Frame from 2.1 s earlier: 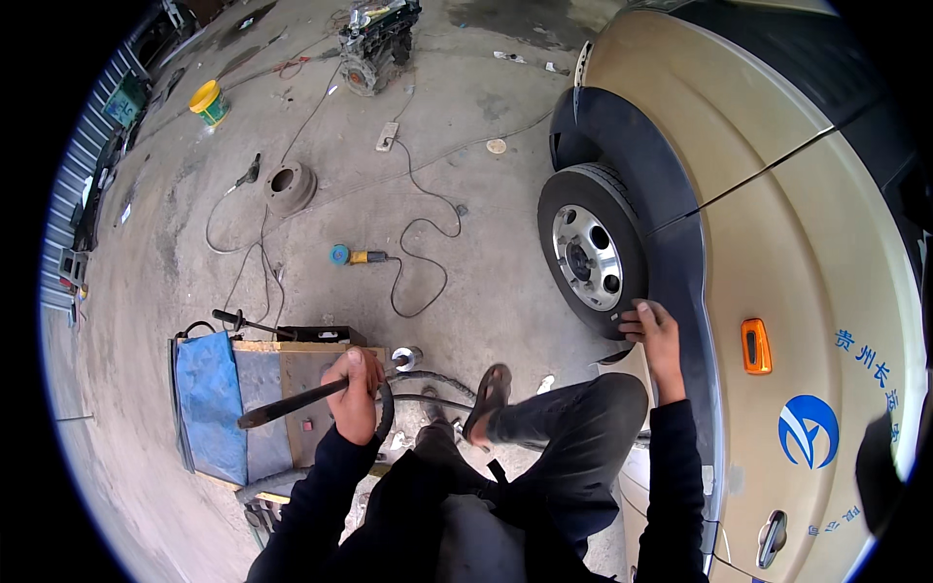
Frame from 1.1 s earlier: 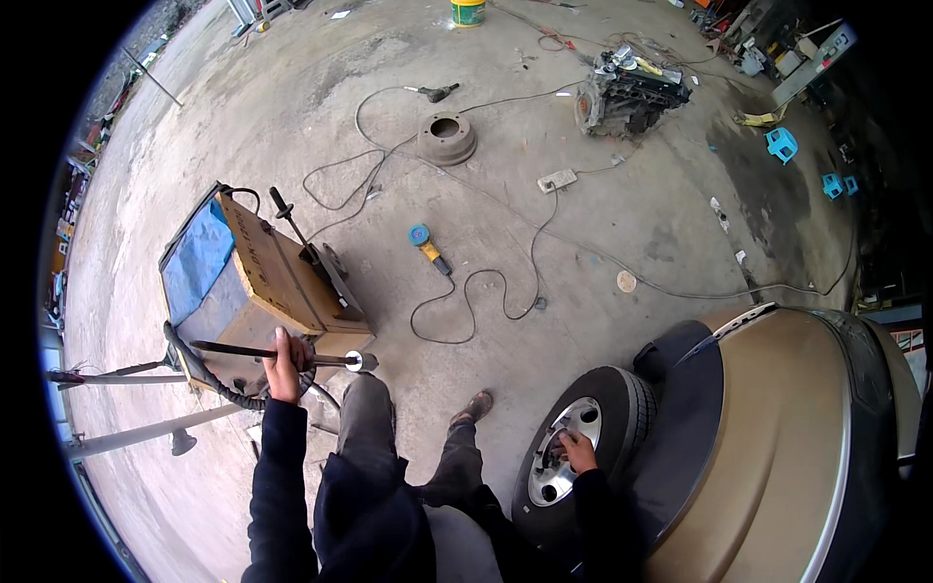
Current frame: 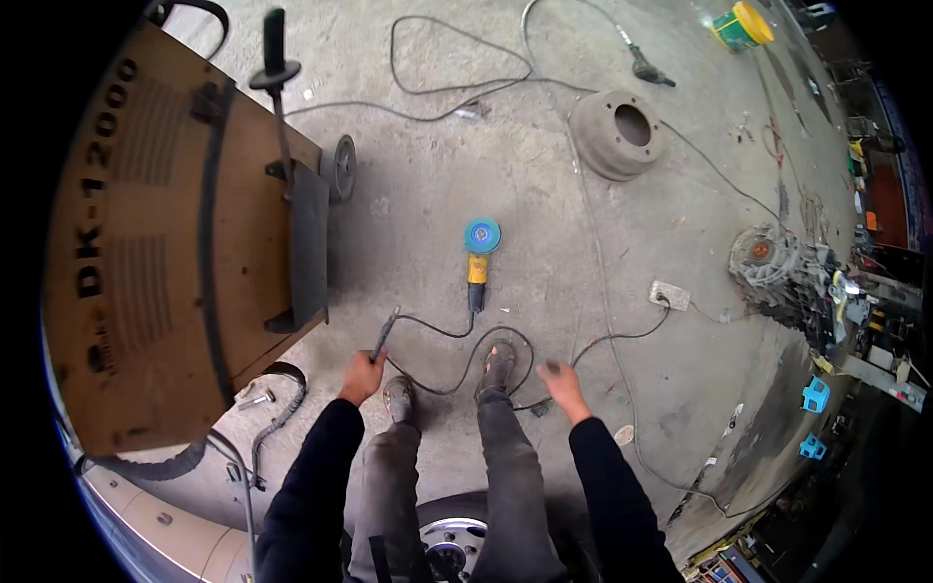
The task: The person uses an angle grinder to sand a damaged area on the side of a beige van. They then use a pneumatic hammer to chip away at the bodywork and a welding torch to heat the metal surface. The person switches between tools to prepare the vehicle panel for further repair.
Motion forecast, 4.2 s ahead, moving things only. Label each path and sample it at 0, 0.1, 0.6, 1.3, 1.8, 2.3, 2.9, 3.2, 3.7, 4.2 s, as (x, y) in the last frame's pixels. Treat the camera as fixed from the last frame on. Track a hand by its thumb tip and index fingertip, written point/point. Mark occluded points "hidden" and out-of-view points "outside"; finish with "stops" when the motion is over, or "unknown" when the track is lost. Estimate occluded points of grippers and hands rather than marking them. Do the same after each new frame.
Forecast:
metal slide hammer with pointed tip: (373, 357) (371, 325) (381, 290) (410, 306) (410, 306) (410, 306) (414, 320) (414, 324) (419, 336) (424, 337)
yellow angle grinder with blue disc: (478, 267) (478, 267) (473, 264) (509, 260) (528, 283) (551, 306) (522, 306) (494, 314) (487, 316) (487, 323)
left hand: (383, 348)/(373, 370) (381, 325)/(373, 345) (379, 281)/(370, 285) (512, 240)/(522, 252) (535, 272)/(545, 284) (466, 298)/(452, 293) (424, 295)/(419, 306) (422, 303)/(423, 314) (427, 311)/(430, 324) (429, 309)/(433, 324)
right hand: (531, 376)/(543, 370) (498, 314)/(518, 306) (466, 279)/(484, 271) (506, 322)/(523, 292) (565, 300)/(545, 284) (565, 295)/(551, 289) (511, 321)/(538, 299) (494, 337)/(519, 304) (490, 337)/(513, 307) (491, 343)/(512, 311)

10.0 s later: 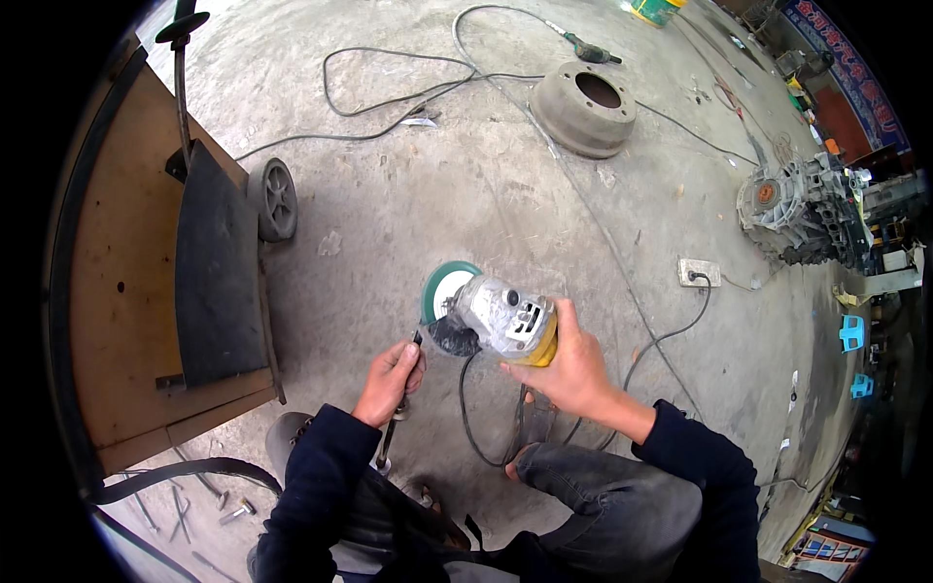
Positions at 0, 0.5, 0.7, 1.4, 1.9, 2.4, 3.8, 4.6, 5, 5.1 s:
yellow angle grinder with blue disc: (510, 322) (503, 335) (510, 321) (506, 329) (504, 331) (506, 334) (503, 330) stops

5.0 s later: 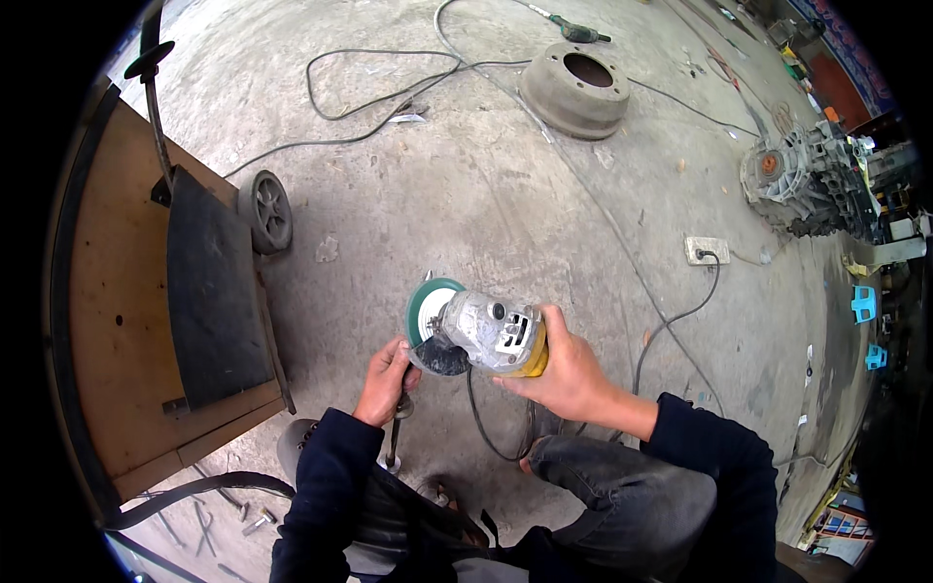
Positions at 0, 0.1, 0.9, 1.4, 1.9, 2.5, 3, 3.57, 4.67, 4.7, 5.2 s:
metal slide hammer with pointed tip: (404, 399) (404, 399) (402, 401) (400, 403) (398, 403) (399, 404) (399, 405) (395, 404) (394, 401) (393, 401) (407, 375)
yellow angle grinder with blue disc: (497, 334) (497, 330) (495, 324) (491, 337) (493, 328) (497, 331) (500, 334) (496, 338) (506, 333) (504, 335) (554, 320)
left hand: (404, 340)/(419, 359) (403, 340)/(419, 359) (399, 340)/(413, 370) (393, 336)/(406, 375) (391, 338)/(405, 379) (396, 340)/(408, 369) (397, 339)/(410, 370) (392, 337)/(404, 372) (394, 336)/(406, 379) (393, 336)/(405, 380) (404, 344)/(418, 373)
right hand: (502, 375)/(531, 311) (501, 372)/(530, 309) (497, 371)/(528, 306) (496, 379)/(526, 313) (495, 374)/(527, 309) (499, 377)/(531, 313) (500, 381)/(534, 316) (498, 385)/(531, 321) (502, 382)/(532, 321) (502, 383)/(531, 321) (545, 356)/(571, 305)

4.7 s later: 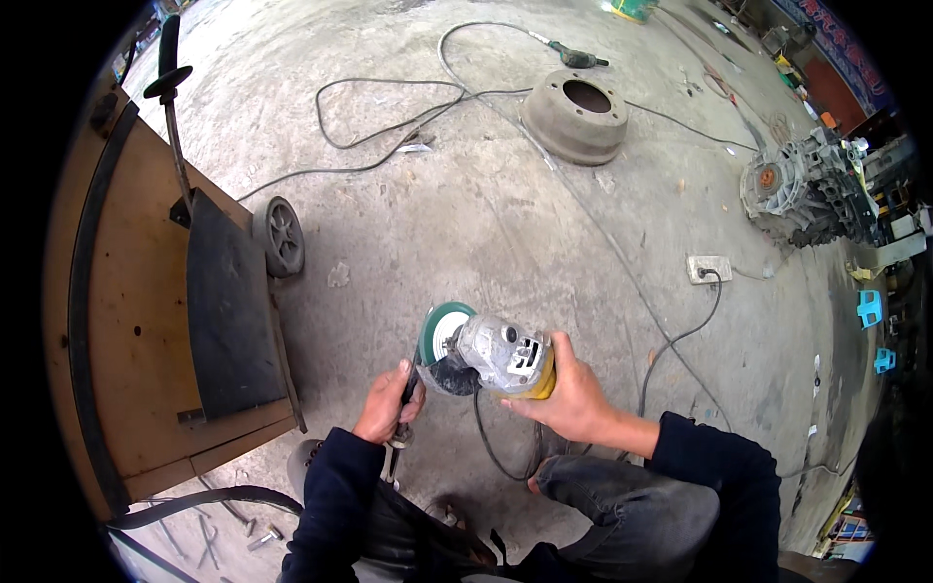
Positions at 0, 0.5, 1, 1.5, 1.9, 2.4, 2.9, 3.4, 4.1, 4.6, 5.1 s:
metal slide hammer with pointed tip: (402, 420) (419, 396) (438, 393) (437, 396) (435, 402) (428, 403) (429, 401) (429, 402) (426, 401) (430, 393) (429, 390)
yellow angle grinder with blue disc: (509, 357) (556, 342) (571, 334) (580, 331) (566, 334) (557, 346) (555, 352) (547, 354) (535, 352) stops
left hand: (402, 358)/(414, 400) (413, 365)/(426, 393) (433, 372)/(442, 397) (433, 372)/(441, 398) (430, 371)/(441, 403) (424, 369)/(432, 405) (429, 369)/(437, 395) (432, 369)/(446, 391) (430, 367)/(441, 387) (438, 372)/(441, 387) (439, 375)/(437, 389)
right hand: (506, 402)/(535, 343) (548, 377)/(572, 327) (563, 369)/(585, 307) (573, 359)/(579, 297) (560, 361)/(565, 303) (550, 371)/(557, 318) (546, 377)/(558, 329) (542, 382)/(566, 342) (536, 384)/(559, 332) stops

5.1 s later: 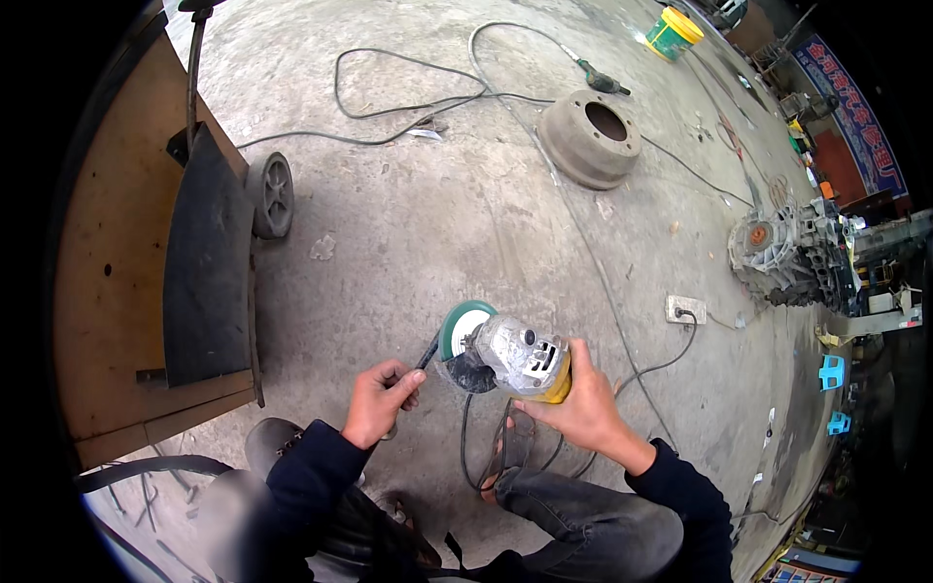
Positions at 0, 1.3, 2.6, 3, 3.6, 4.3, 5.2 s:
metal slide hammer with pointed tip: (405, 386) (400, 381) (377, 355) (377, 355) (381, 359) (378, 356) outside
yellow angle grinder with blue disc: (526, 361) (534, 354) (490, 325) (479, 279) (497, 298) stops
left hand: (420, 373)/(415, 387) (420, 364)/(411, 366) (508, 385)/(491, 365) (502, 336)/(468, 317) (388, 405)/(368, 401) (381, 407)/(373, 416) unknown
right hand: (521, 405)/(555, 348) (531, 392)/(565, 347) (501, 296)/(482, 311) (475, 302)/(472, 300) (495, 337)/(515, 322) (520, 340)/(513, 328) outside

